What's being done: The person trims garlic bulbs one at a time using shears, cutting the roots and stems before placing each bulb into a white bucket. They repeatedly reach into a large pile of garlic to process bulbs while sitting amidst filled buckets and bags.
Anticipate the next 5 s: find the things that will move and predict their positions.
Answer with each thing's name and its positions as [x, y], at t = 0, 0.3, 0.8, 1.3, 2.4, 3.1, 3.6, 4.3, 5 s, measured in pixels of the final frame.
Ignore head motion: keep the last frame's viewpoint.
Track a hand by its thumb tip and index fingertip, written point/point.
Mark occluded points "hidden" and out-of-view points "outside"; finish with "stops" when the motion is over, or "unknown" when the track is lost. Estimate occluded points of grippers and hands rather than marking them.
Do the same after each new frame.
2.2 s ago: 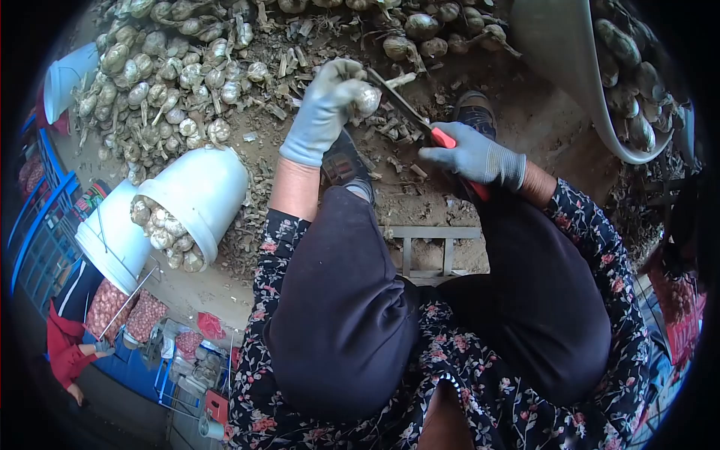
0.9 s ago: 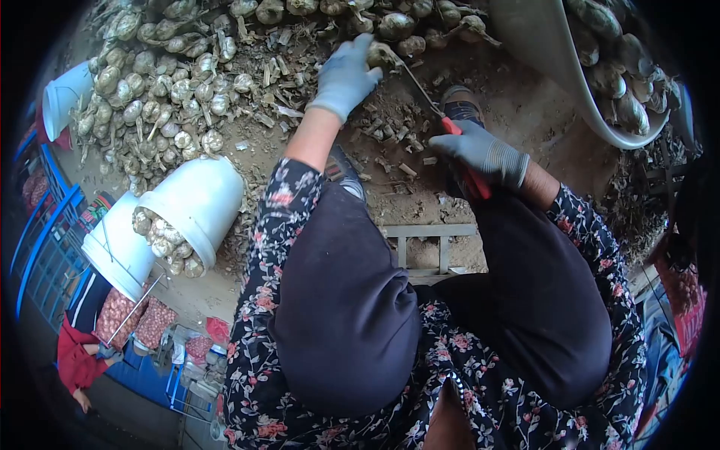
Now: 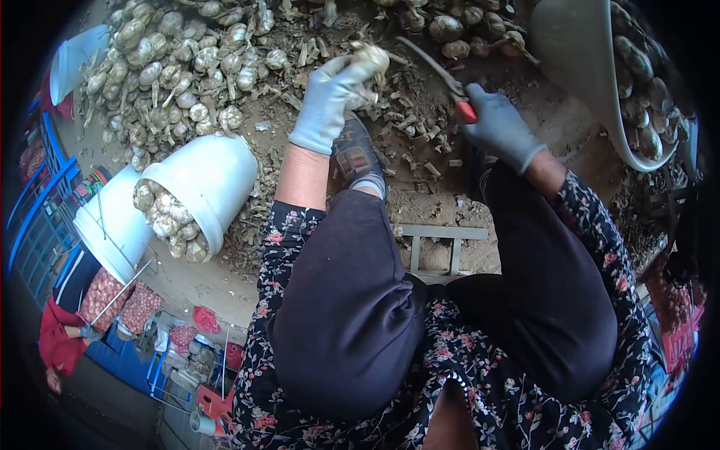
red-handled shears: [456, 90] [443, 99] [446, 100] [422, 92] [440, 116] [448, 107] [449, 98] [419, 60] [448, 81]
garlic bulb: [370, 62] [336, 62] [333, 64] [342, 71] [163, 278] hidden hidden hidden hidden
garlic bulb: hidden hidden hidden hidden hidden outside outside [342, 32] [339, 24]
left hand: [375, 67]/[373, 61] [349, 65]/[328, 62] [338, 75]/[330, 49] [361, 92]/[348, 56] [155, 267]/[154, 261] [164, 227]/[134, 245] [336, 9]/outside [368, 52]/[342, 33] [351, 36]/[347, 11]
right hand: [460, 112]/[471, 99] [446, 124]/[461, 113] [451, 126]/[462, 112] [437, 116]/[442, 89] [445, 137]/[450, 124] [450, 130]/[459, 114] [453, 124]/[463, 108] [416, 84]/[434, 64] [445, 109]/[460, 92]

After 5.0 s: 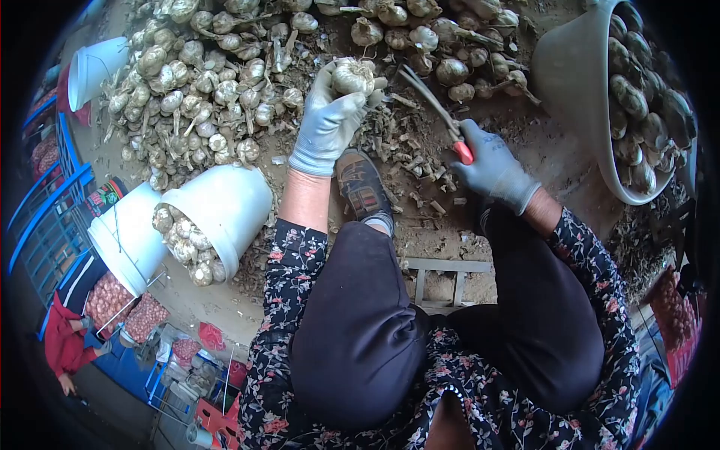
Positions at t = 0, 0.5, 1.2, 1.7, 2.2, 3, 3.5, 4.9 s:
red-handled shears: [452, 128] [433, 117] [454, 123] [439, 123] [434, 88] [432, 92] [429, 93] [426, 141]
garlic bulb: [352, 78] [368, 81] [378, 97] [317, 34] [346, 76] [368, 100] hidden hidden
garlic bulb: [304, 22] [304, 22] [304, 22] [318, 28] [338, 37] [356, 57] [378, 72] [169, 264]
left hand: [364, 90]/[360, 62] [391, 105]/[360, 63] [395, 116]/[370, 78] [318, 18]/[299, 18] [353, 50]/[337, 31] [380, 75]/[346, 44] [390, 87]/[365, 51] [169, 251]/[161, 233]
right hand: [449, 155]/[463, 138] [440, 146]/[452, 121] [457, 151]/[467, 138] [442, 153]/[453, 134] [442, 112]/[450, 91] [440, 118]/[450, 102] [438, 122]/[450, 107] [421, 168]/[436, 181]

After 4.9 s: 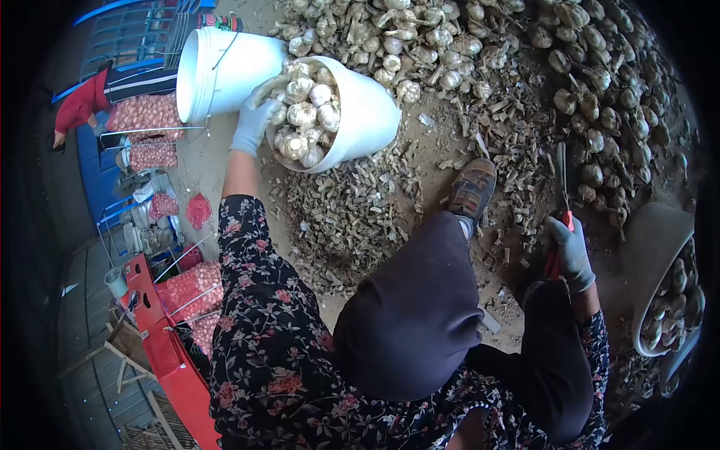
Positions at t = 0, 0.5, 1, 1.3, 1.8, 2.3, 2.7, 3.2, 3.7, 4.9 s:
red-handled shears: [566, 205] [568, 217] [577, 211] [581, 195] [578, 215] [572, 195] [567, 201] [568, 222] [562, 225] [593, 216]
garlic bulb: [565, 101] [565, 101] [567, 111] [567, 125] [559, 129] [555, 133] [551, 142] [505, 170] hidden hidden
left hand: [281, 102]/[287, 82] [255, 80]/[251, 81] [573, 117]/[572, 90] [575, 145]/[568, 109] [565, 140]/[563, 121] [562, 155]/[563, 128] [557, 170]/[561, 138] [508, 194]/[520, 169] [253, 126]/[270, 119] [587, 183]/[595, 156]
right hand: [549, 219]/[551, 235] [553, 232]/[555, 237] [564, 229]/[571, 227] [570, 213]/[579, 211] [565, 230]/[576, 226] [565, 215]/[578, 208] [561, 221]/[574, 211] [558, 239]/[565, 236] [553, 241]/[561, 232] [586, 237]/[601, 227]

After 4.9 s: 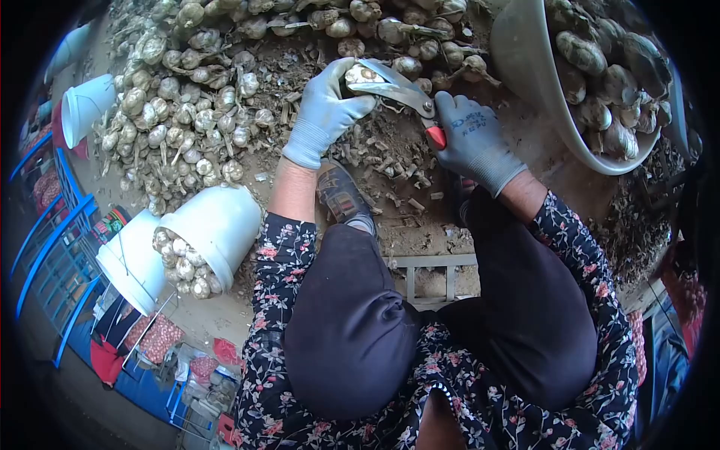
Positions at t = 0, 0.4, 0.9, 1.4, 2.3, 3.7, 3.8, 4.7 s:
red-handled shears: [426, 109] [434, 117] [426, 121] [440, 93] [420, 98] [411, 136] [413, 135] [411, 120]
garlic bulb: [361, 78] [322, 82] [325, 91] hidden hidden [300, 123] [298, 128] [185, 321]
garlic bulb: [391, 30] [391, 30] [391, 30] [392, 34] [362, 63] [341, 122] [346, 129] [170, 318]
left hand: [374, 100]/[362, 64] [334, 91]/[325, 71] [343, 98]/[332, 78] [399, 46]/[384, 21] [382, 84]/[371, 68] [347, 148]/[342, 106] [344, 154]/[345, 114] [160, 322]/[157, 321]
right hand: [440, 134]/[445, 108] [435, 143]/[449, 127] [423, 147]/[435, 138] [428, 113]/[447, 114] [425, 123]/[433, 99] [425, 157]/[428, 134] [424, 165]/[429, 144] [418, 149]/[430, 124]

